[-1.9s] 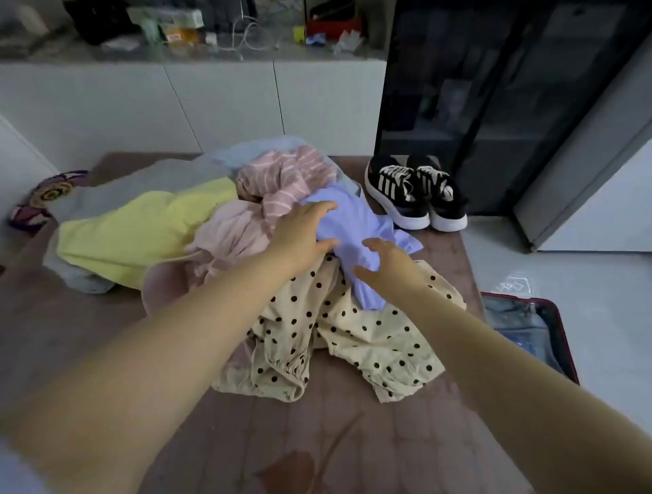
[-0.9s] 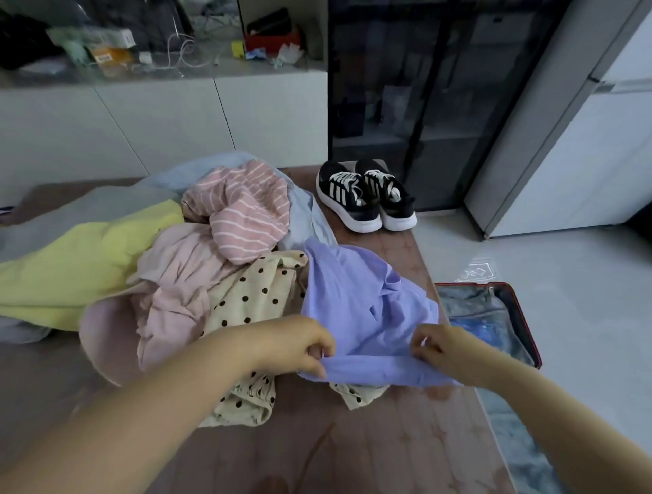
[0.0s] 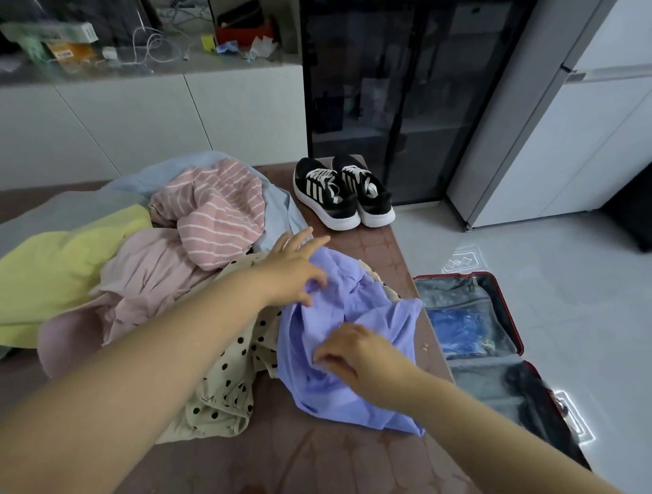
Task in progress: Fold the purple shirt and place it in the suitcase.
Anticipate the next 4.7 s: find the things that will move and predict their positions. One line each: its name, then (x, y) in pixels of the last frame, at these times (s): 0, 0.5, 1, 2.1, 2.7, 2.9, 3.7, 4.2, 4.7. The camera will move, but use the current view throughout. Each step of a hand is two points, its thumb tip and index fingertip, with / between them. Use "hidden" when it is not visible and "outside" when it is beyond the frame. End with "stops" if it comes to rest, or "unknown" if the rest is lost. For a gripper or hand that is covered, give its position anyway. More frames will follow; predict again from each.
purple polo shirt: (346, 326) (349, 341) (345, 343) (338, 324) (317, 311) (314, 314) (314, 322) (315, 324) (301, 297)
left hand: (312, 300)/(326, 285) (315, 287)/(324, 263) (299, 265)/(301, 264) (258, 240)/(247, 252) (268, 310)/(284, 285) (264, 326)/(285, 314) (199, 246)/(166, 226) (179, 233)/(174, 239) (70, 123)/(68, 134)
right hand: (322, 354)/(324, 371) (370, 448)/(359, 441) (353, 302)/(365, 282) (404, 226)/(411, 239) (340, 362)/(339, 323) (351, 382)/(348, 378) (418, 315)/(444, 297) (433, 300)/(441, 312) (462, 191)/(462, 201)

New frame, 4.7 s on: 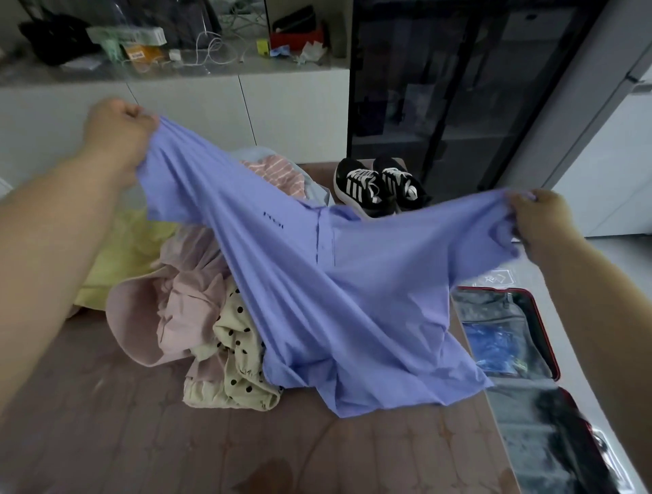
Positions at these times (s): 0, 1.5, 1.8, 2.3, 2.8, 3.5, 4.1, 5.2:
purple polo shirt: (341, 285) (338, 314) (337, 317) (336, 302) (320, 310) (334, 314) (339, 316) (345, 317)
left hand: (156, 114)/(155, 122) (246, 420)/(250, 421) (243, 293)/(250, 268) (202, 231)/(180, 225) (222, 188)/(219, 189) (295, 228)/(294, 195) (264, 185)/(255, 166) (288, 243)/(289, 228)
right hand: (509, 196)/(509, 206) (329, 437)/(333, 388) (279, 450)/(278, 422) (283, 331)/(282, 308) (281, 266)/(278, 261) (349, 267)/(337, 236) (367, 255)/(363, 241) (386, 254)/(376, 252)

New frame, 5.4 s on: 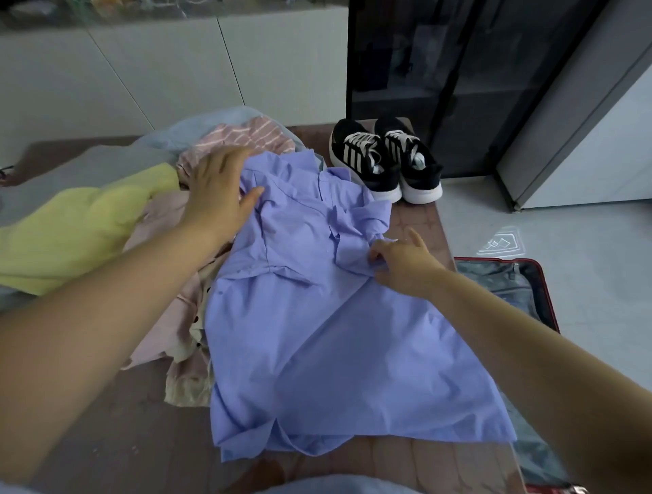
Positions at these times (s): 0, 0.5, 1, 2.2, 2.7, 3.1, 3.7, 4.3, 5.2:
purple polo shirt: (336, 311) (332, 310) (339, 302) (348, 362) (365, 362) (351, 343) (343, 347) (337, 366) (372, 367)
left hand: (256, 188)/(245, 153) (248, 161)/(247, 159) (242, 142)/(243, 150) (205, 438)/(264, 397) (320, 318)/(291, 281) (228, 254)/(233, 248) (232, 255)/(237, 242) (234, 246)/(244, 230) (288, 246)/(283, 256)
right hand: (379, 271)/(373, 258) (371, 223)/(376, 228) (419, 175)/(402, 167) (429, 387)/(409, 386) (449, 315)/(448, 290) (458, 281)/(475, 294) (212, 457)/(211, 394) (199, 484)/(187, 478) (428, 433)/(406, 416)

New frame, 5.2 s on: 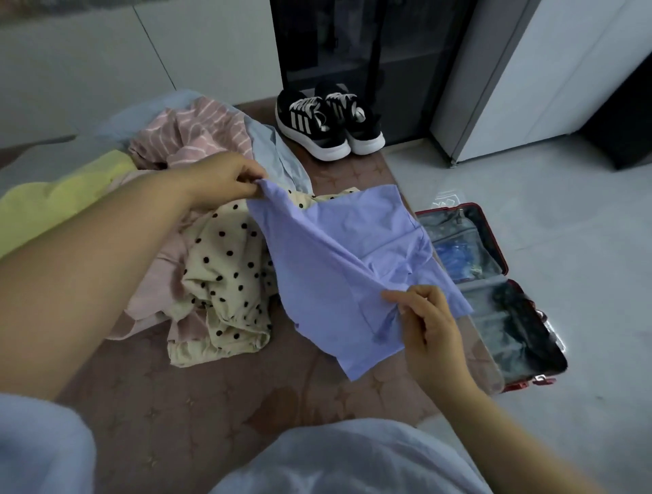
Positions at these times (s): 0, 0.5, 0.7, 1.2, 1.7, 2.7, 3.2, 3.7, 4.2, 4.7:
purple polo shirt: (351, 270) (389, 265) (387, 257) (390, 245) (386, 242) (380, 252) (383, 243) (363, 276) (370, 266) (386, 276)
left hand: (259, 191)/(256, 200) (387, 184)/(387, 164) (365, 203)/(372, 186) (336, 198)/(325, 200) (328, 182)/(322, 184) (329, 193)/(317, 184) (324, 188)/(313, 193) (310, 194)/(304, 194) (347, 180)/(359, 174) (337, 223)/(362, 210)
right hand: (404, 302)/(385, 295) (460, 275)/(454, 274) (392, 306)/(394, 277) (395, 274)/(382, 280) (413, 294)/(401, 279) (382, 315)/(374, 300) (390, 298)/(364, 250) (375, 238)/(378, 213) (387, 238)/(388, 212) (448, 243)/(440, 236)

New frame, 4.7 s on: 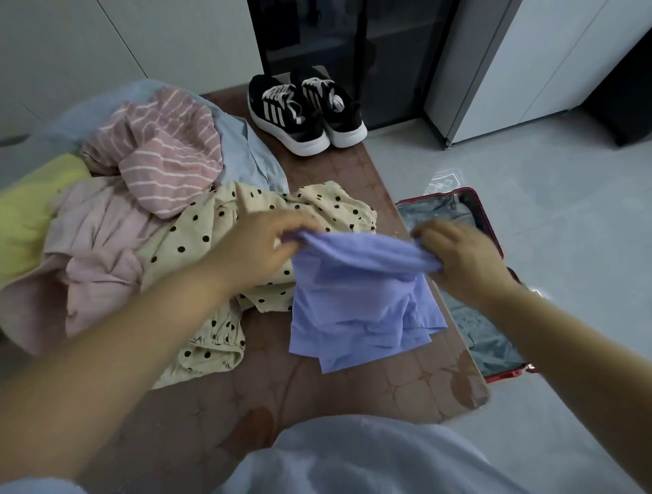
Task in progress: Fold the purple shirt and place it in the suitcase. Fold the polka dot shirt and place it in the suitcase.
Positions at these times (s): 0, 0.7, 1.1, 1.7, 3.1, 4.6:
purple polo shirt: (362, 295) (369, 326) (368, 314) (360, 315) (590, 329) (493, 307)
left hand: (305, 240)/(331, 225) (345, 311)/(338, 295) (339, 289)/(337, 254) (340, 313)/(321, 280) (555, 326)/(535, 326) (506, 328)/(486, 312)
right hand: (430, 255)/(422, 246) (420, 341)/(387, 318) (430, 338)/(409, 312) (373, 316)/(395, 268) (614, 321)/(623, 329) (518, 325)/(521, 307)

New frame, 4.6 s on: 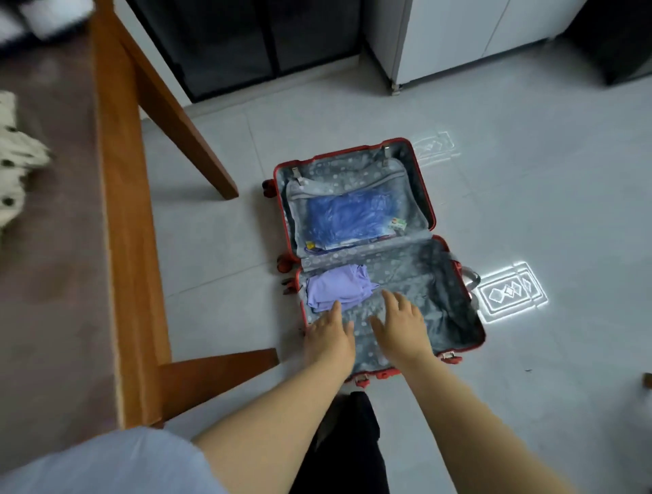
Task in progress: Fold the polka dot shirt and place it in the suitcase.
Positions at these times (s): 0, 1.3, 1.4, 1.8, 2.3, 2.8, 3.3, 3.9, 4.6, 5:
cream polka dot shirt: (15, 163) (15, 163) (30, 186) (76, 174) (38, 166) (59, 167) (70, 149) (72, 162) (70, 181) (43, 159)
left hand: (347, 317)/(333, 294) outside outside outside outside outside outside outside outside outside
right hand: (369, 312)/(385, 287) outside outside outside outside outside outside outside outside outside

